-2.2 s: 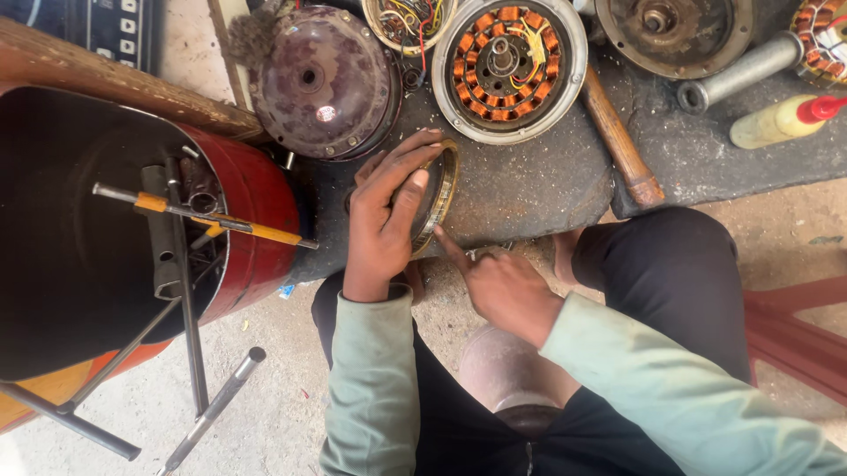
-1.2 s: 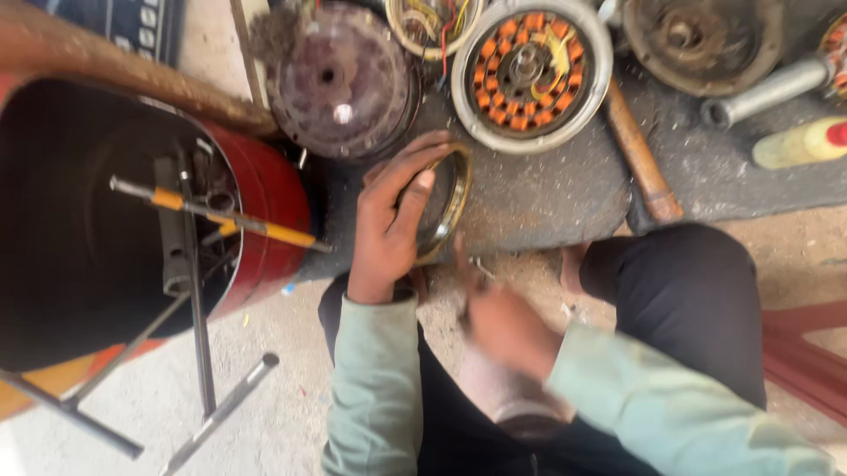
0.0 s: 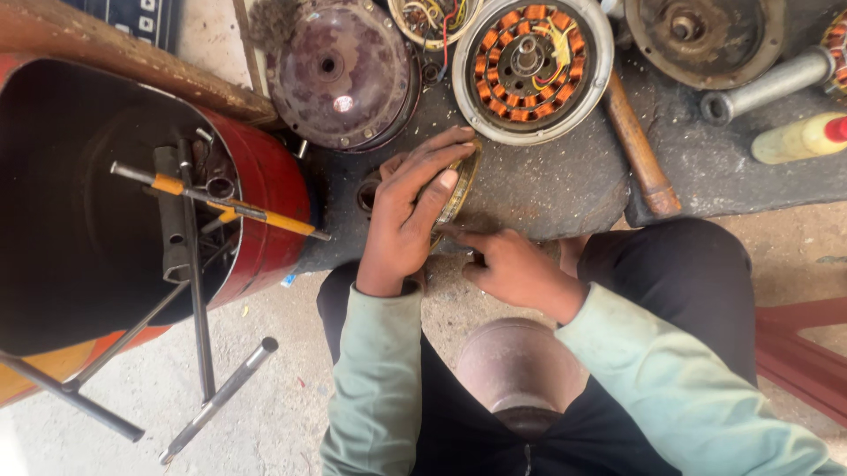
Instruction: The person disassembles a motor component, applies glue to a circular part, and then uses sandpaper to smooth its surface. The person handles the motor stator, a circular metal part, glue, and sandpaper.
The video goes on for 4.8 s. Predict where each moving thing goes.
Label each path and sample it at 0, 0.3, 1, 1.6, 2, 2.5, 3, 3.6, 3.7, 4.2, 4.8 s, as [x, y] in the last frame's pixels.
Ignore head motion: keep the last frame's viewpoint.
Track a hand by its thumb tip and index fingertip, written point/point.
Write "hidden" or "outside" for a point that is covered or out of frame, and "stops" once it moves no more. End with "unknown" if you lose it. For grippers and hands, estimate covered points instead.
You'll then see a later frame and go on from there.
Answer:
round brass-rimmed metal motor cover: [450, 196] [447, 195] [450, 193] [452, 199] [455, 198] [452, 196] [456, 204] [466, 204] stops
left hand: [448, 177]/[469, 151] [444, 175]/[464, 149] [449, 180]/[467, 153] [448, 182]/[467, 155] [454, 177]/[475, 152] [443, 170]/[459, 146] [456, 179]/[468, 152] [470, 186]/[481, 156] [473, 185]/[484, 156] [466, 189]/[478, 159] [467, 190]/[478, 160]
right hand: [468, 267]/[443, 223] [468, 261]/[445, 226] [459, 273]/[440, 249] [461, 275]/[438, 257] [461, 280]/[440, 254] [468, 289]/[439, 245] [493, 261]/[467, 212] [491, 261]/[466, 219] [495, 259]/[467, 215] [501, 217]/[475, 222] [482, 267]/[463, 209]

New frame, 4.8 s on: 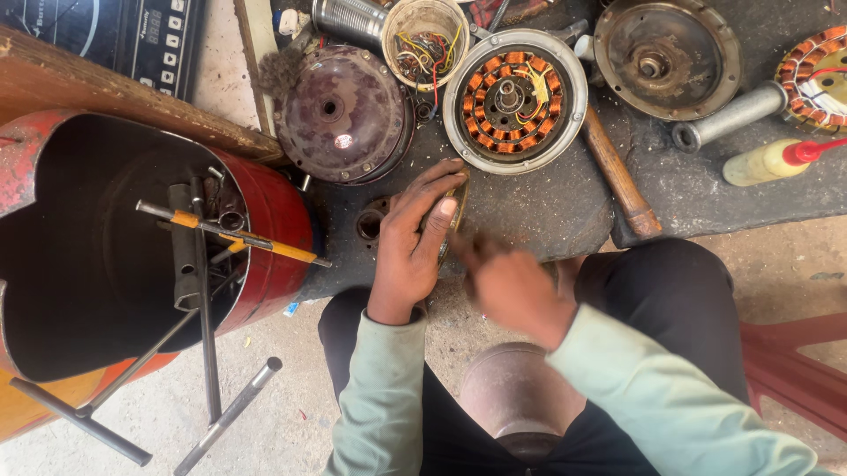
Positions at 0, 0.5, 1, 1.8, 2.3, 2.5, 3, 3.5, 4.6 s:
round brass-rimmed metal motor cover: [449, 216] [441, 220] [444, 206] [435, 213] [444, 224] [442, 221] [441, 222] [416, 206] [409, 219]
large dark grey sandpaper sheet: hidden hidden hidden hidden hidden hidden [344, 51] [311, 36] [324, 117]
left hand: [451, 201]/[460, 176] [443, 201]/[453, 179] [458, 192]/[458, 167] [446, 195]/[446, 171] [444, 197]/[444, 172] [441, 196]/[442, 170] [432, 192]/[432, 166] [422, 200]/[422, 173] [380, 163]/[378, 164]
right hand: [473, 274]/[453, 222] [475, 333]/[450, 270] [469, 320]/[456, 253] [445, 318]/[463, 238] [445, 338]/[470, 255] [443, 341]/[456, 260] [484, 275]/[470, 241] [421, 47]/[422, 31] [429, 164]/[404, 152]

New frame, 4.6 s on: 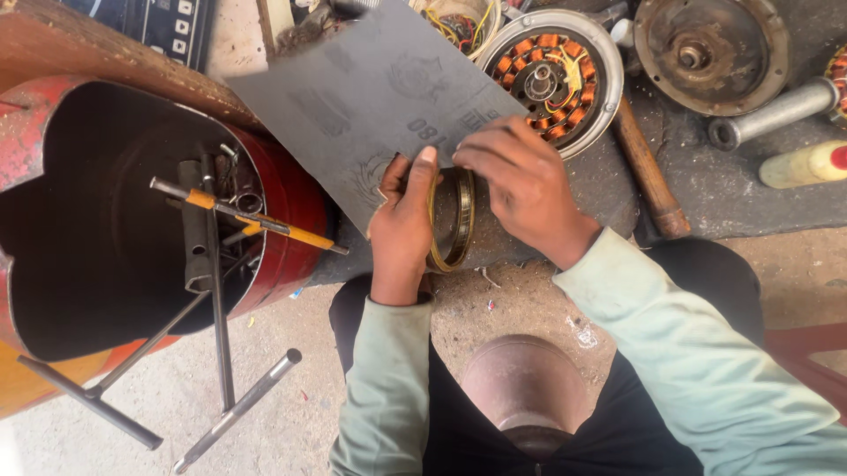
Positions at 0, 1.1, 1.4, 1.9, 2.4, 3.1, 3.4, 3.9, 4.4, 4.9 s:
round brass-rimmed metal motor cover: [450, 219] [458, 225] [475, 231] [468, 221] [460, 228] [459, 228] [456, 230] [451, 230] [453, 238] [432, 232]
large dark grey sandpaper sheet: [377, 108] [399, 66] [442, 93] [400, 94] [392, 97] [358, 86] [345, 90] [363, 106] [369, 121] [404, 34]
small torn sandpaper piece: hidden hidden hidden hidden hidden [473, 157] [489, 137] [519, 211] [506, 194] [460, 109]
left hand: [425, 159]/[418, 158] [465, 185]/[435, 138] [471, 162]/[459, 144] [451, 160]/[459, 155] [442, 171]/[445, 159] [433, 174]/[427, 165] [421, 176]/[419, 170] [391, 172]/[405, 163] [427, 190]/[434, 181] [430, 207]/[434, 173]
right hand: [484, 164]/[460, 150] [577, 75]/[566, 81] [522, 125]/[526, 124] [495, 169]/[490, 120] [489, 159]/[486, 139] [482, 161]/[484, 156] [507, 137]/[508, 138] [512, 179]/[509, 164] [479, 175]/[456, 97] [460, 86]/[466, 29]

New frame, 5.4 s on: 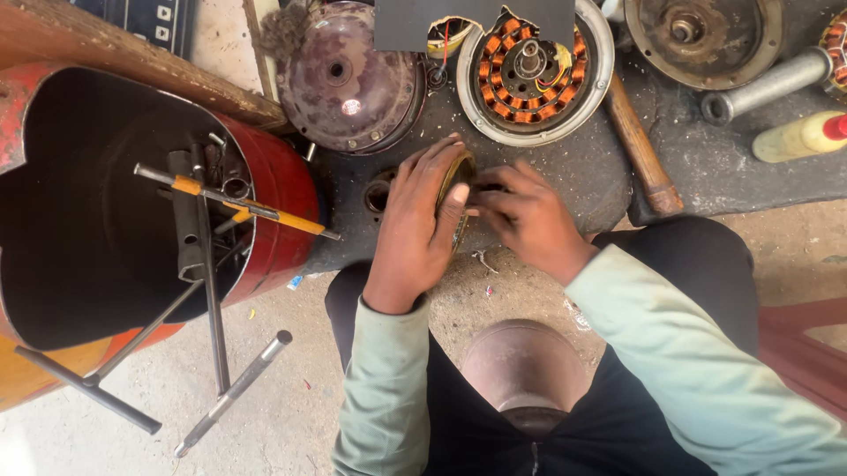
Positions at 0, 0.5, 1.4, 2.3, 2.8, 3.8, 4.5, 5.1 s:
round brass-rimmed metal motor cover: [455, 198] [439, 217] [455, 221] [460, 256] [480, 234] [448, 227] [450, 231] [459, 238]
left hand: [467, 184]/[461, 141] [441, 204]/[447, 167] [469, 218]/[475, 183] [475, 256]/[486, 220] [488, 239]/[502, 205] [462, 232]/[474, 200] [463, 235]/[474, 203] [466, 254]/[474, 220]
right hand: [481, 216]/[473, 200] [470, 257]/[445, 231] [479, 289]/[448, 253] [469, 295]/[458, 267] [476, 275]/[474, 242] [456, 276]/[448, 237] [452, 286]/[441, 246] [468, 269]/[465, 231]

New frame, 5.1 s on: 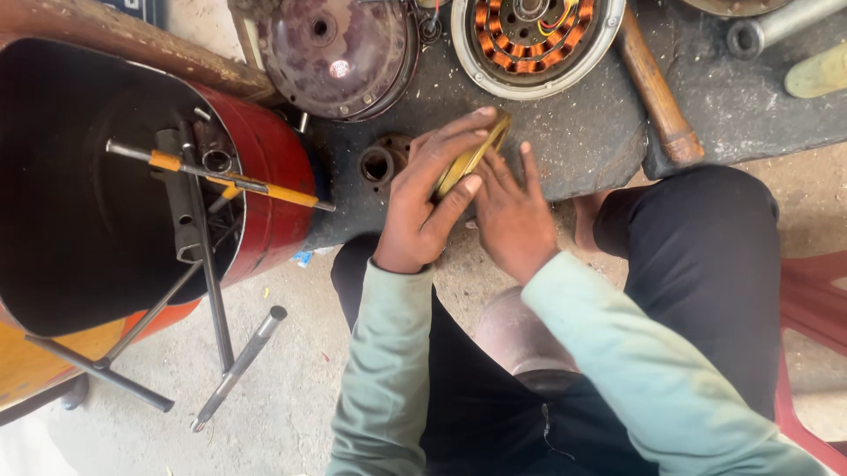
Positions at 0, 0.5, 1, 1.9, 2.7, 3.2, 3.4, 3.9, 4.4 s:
round brass-rimmed metal motor cover: [470, 159] [462, 174] [481, 178] [483, 163] [474, 154] [471, 164] [464, 164] [471, 158] [477, 172]
left hand: [479, 178]/[486, 136] [458, 200]/[467, 152] [490, 174]/[501, 149] [486, 159]/[491, 130] [486, 161]/[493, 128] [482, 167]/[489, 136] [473, 161]/[480, 132] [483, 169]/[493, 140] [484, 177]/[494, 146]
right hand: [481, 213]/[476, 171] [495, 213]/[477, 145] [476, 269]/[469, 191] [454, 274]/[459, 191] [455, 271]/[448, 192] [435, 261]/[434, 183] [441, 263]/[438, 191] [452, 253]/[450, 190] [455, 245]/[453, 193]

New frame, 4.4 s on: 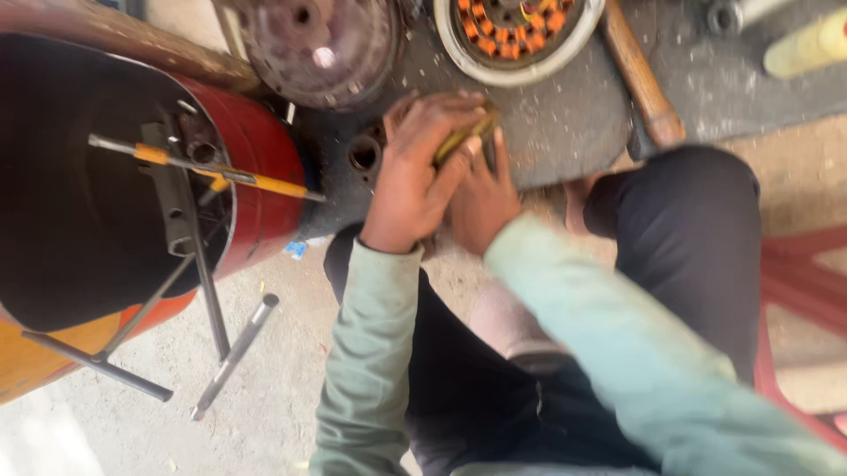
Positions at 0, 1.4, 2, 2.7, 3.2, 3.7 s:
round brass-rimmed metal motor cover: [463, 140] [448, 148] [455, 157] [454, 163] [453, 172] [446, 161]
left hand: [470, 145]/[478, 115] [453, 156]/[458, 129] [457, 167]/[461, 143] [451, 173]/[456, 152] [456, 180]/[463, 156] [452, 174]/[444, 145]
right hand: [447, 220]/[443, 168] [421, 250]/[428, 174] [422, 265]/[431, 183] [428, 281]/[429, 200] [465, 230]/[453, 174] [451, 227]/[449, 182]

